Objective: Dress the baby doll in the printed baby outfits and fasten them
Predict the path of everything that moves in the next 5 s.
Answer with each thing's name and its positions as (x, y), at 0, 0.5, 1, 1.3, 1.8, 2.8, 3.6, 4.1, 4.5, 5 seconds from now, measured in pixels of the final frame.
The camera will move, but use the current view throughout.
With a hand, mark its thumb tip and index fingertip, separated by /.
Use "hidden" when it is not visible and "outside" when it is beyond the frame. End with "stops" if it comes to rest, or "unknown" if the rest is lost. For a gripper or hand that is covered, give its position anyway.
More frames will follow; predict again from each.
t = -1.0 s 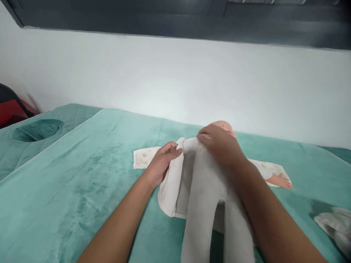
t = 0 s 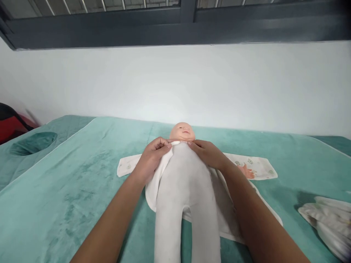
baby doll: (184, 181) (186, 187) (187, 186) (187, 186) (187, 186) (181, 187) (172, 193) (174, 192) (181, 199) (181, 199)
printed baby shirt: (189, 183) (188, 183) (188, 182) (188, 181) (189, 178) (209, 185) (220, 191) (250, 201) (218, 197) (199, 198)
left hand: (174, 145)/(168, 151) (168, 147)/(171, 147) (177, 152)/(182, 146) (190, 144)/(185, 145) (189, 140)/(194, 140) (233, 170)/(237, 166) (215, 157)/(220, 157) (220, 155)/(219, 146) (200, 146)/(206, 150) (217, 168)/(209, 157)
right hand: (189, 142)/(189, 152) (189, 142)/(188, 151) (187, 142)/(186, 149) (189, 142)/(187, 150) (191, 142)/(188, 150) (245, 158)/(253, 171) (241, 163)/(245, 165) (258, 157)/(247, 153) (222, 196)/(208, 163) (196, 193)/(188, 170)

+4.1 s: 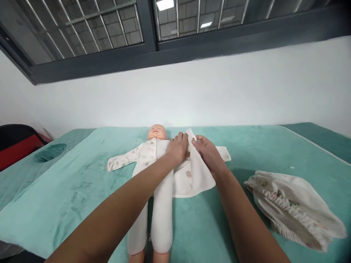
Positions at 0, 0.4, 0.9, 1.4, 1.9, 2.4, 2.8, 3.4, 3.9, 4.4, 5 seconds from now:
printed baby shirt: (173, 164) (159, 165) (152, 167) (157, 163) (159, 165) (149, 166) (145, 167) stops
printed baby pants: (293, 207) (293, 207) (293, 207) (293, 207) (293, 207) (293, 207) (303, 198) (172, 199) (130, 212) (125, 204) (147, 228)
left hand: (187, 147)/(187, 139) (165, 140)/(170, 143) (173, 153)/(174, 148) (158, 134)/(162, 133) (149, 151)/(150, 151) (134, 166)/(133, 177) (129, 166)/(125, 177) (142, 205)/(140, 177) (34, 203)/(25, 214) (6, 215)/(38, 206) (107, 211)/(129, 206)
right hand: (193, 141)/(194, 140) (165, 167)/(162, 149) (156, 171)/(154, 156) (151, 178)/(149, 160) (178, 158)/(184, 169) (172, 198)/(175, 207) (257, 199)/(263, 188) (122, 191)/(137, 180) (85, 228)/(81, 220) unknown

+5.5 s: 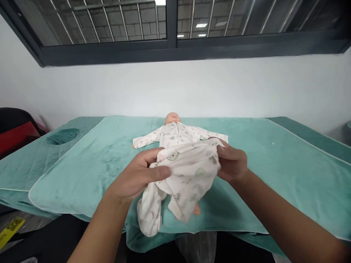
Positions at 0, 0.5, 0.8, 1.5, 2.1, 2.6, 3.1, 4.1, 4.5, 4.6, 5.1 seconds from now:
printed baby pants: (178, 175) (179, 203) (177, 197) (179, 197) (184, 200) (180, 190) (181, 192) (187, 203) (194, 220) (195, 220) (190, 216)
left hand: (173, 167)/(179, 160) (184, 147)/(183, 144) (180, 155)/(183, 159) (187, 177)/(191, 170) (186, 184)/(191, 171) (181, 172)/(186, 165) (179, 162)/(188, 161) (192, 190)/(195, 184) (195, 233)/(202, 199) (191, 220)/(200, 197) (187, 202)/(192, 202)
right hand: (212, 152)/(203, 158) (198, 172)/(177, 176) (183, 177)/(172, 174) (197, 157)/(188, 155) (197, 156)/(184, 154) (193, 162)/(178, 162) (200, 172)/(183, 182) (212, 208)/(188, 188) (204, 223)/(189, 207) (205, 221)/(191, 206) (198, 208)/(199, 208)

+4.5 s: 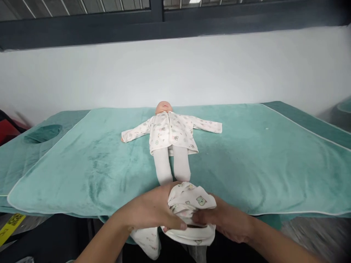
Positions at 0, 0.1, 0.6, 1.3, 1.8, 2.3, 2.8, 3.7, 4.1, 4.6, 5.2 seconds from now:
printed baby pants: (184, 214) (185, 213) (181, 208) (178, 194) (175, 184) (169, 180) (166, 185) (163, 188) (163, 186) (165, 188) (167, 188)
left hand: (185, 228)/(193, 191) (181, 214)/(191, 189) (178, 195)/(183, 194) (179, 183)/(182, 178) (179, 168)/(175, 162) (161, 162)/(158, 160) (173, 151)/(168, 154) (157, 152)/(162, 153) (161, 161)/(164, 156) (159, 159)/(164, 163) (157, 159)/(160, 157)
right hand: (194, 217)/(180, 201) (195, 215)/(182, 199) (190, 199)/(191, 199) (196, 181)/(193, 174) (202, 168)/(200, 170) (199, 166)/(198, 168) (172, 170)/(176, 163) (162, 176)/(161, 167) (160, 157)/(161, 159) (160, 159)/(165, 165) (158, 173)/(155, 167)

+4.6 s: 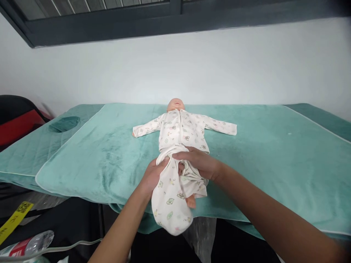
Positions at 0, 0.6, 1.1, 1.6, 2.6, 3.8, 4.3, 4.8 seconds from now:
printed baby pants: (175, 186) (177, 187) (177, 184) (179, 184) (178, 181) (177, 186) (179, 212) (179, 209)
left hand: (170, 157)/(175, 161) (169, 157)/(170, 155) (170, 157)/(171, 156) (169, 158)/(175, 159) (165, 158)/(171, 154) (172, 181)/(171, 174) (185, 209)/(177, 190) (178, 207)/(176, 197)
right hand: (172, 157)/(176, 164) (169, 170)/(165, 164) (171, 164)/(171, 165) (170, 166)/(168, 169) (172, 181)/(167, 176) (176, 183)/(177, 178) (182, 198)/(181, 192) (182, 201)/(174, 200)

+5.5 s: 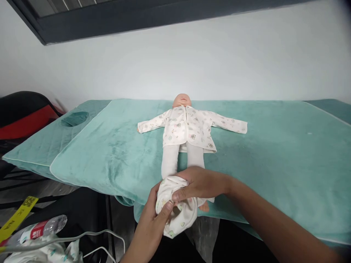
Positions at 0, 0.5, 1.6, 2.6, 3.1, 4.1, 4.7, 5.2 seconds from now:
printed baby pants: (179, 205) (177, 187) (185, 176) (183, 178) (182, 184) (184, 159) (183, 156) (183, 156)
left hand: (170, 196)/(164, 183) (162, 179)/(157, 174) (179, 141)/(178, 132) (167, 170)/(166, 169) (161, 181)/(160, 184) (169, 125)/(168, 127) (172, 112)/(169, 116) (173, 117)/(172, 115)
right hand: (173, 202)/(176, 198) (182, 197)/(176, 189) (188, 138)/(192, 137) (197, 169)/(199, 173) (209, 175)/(206, 179) (201, 122)/(202, 122) (198, 116)/(196, 118) (197, 116)/(200, 114)

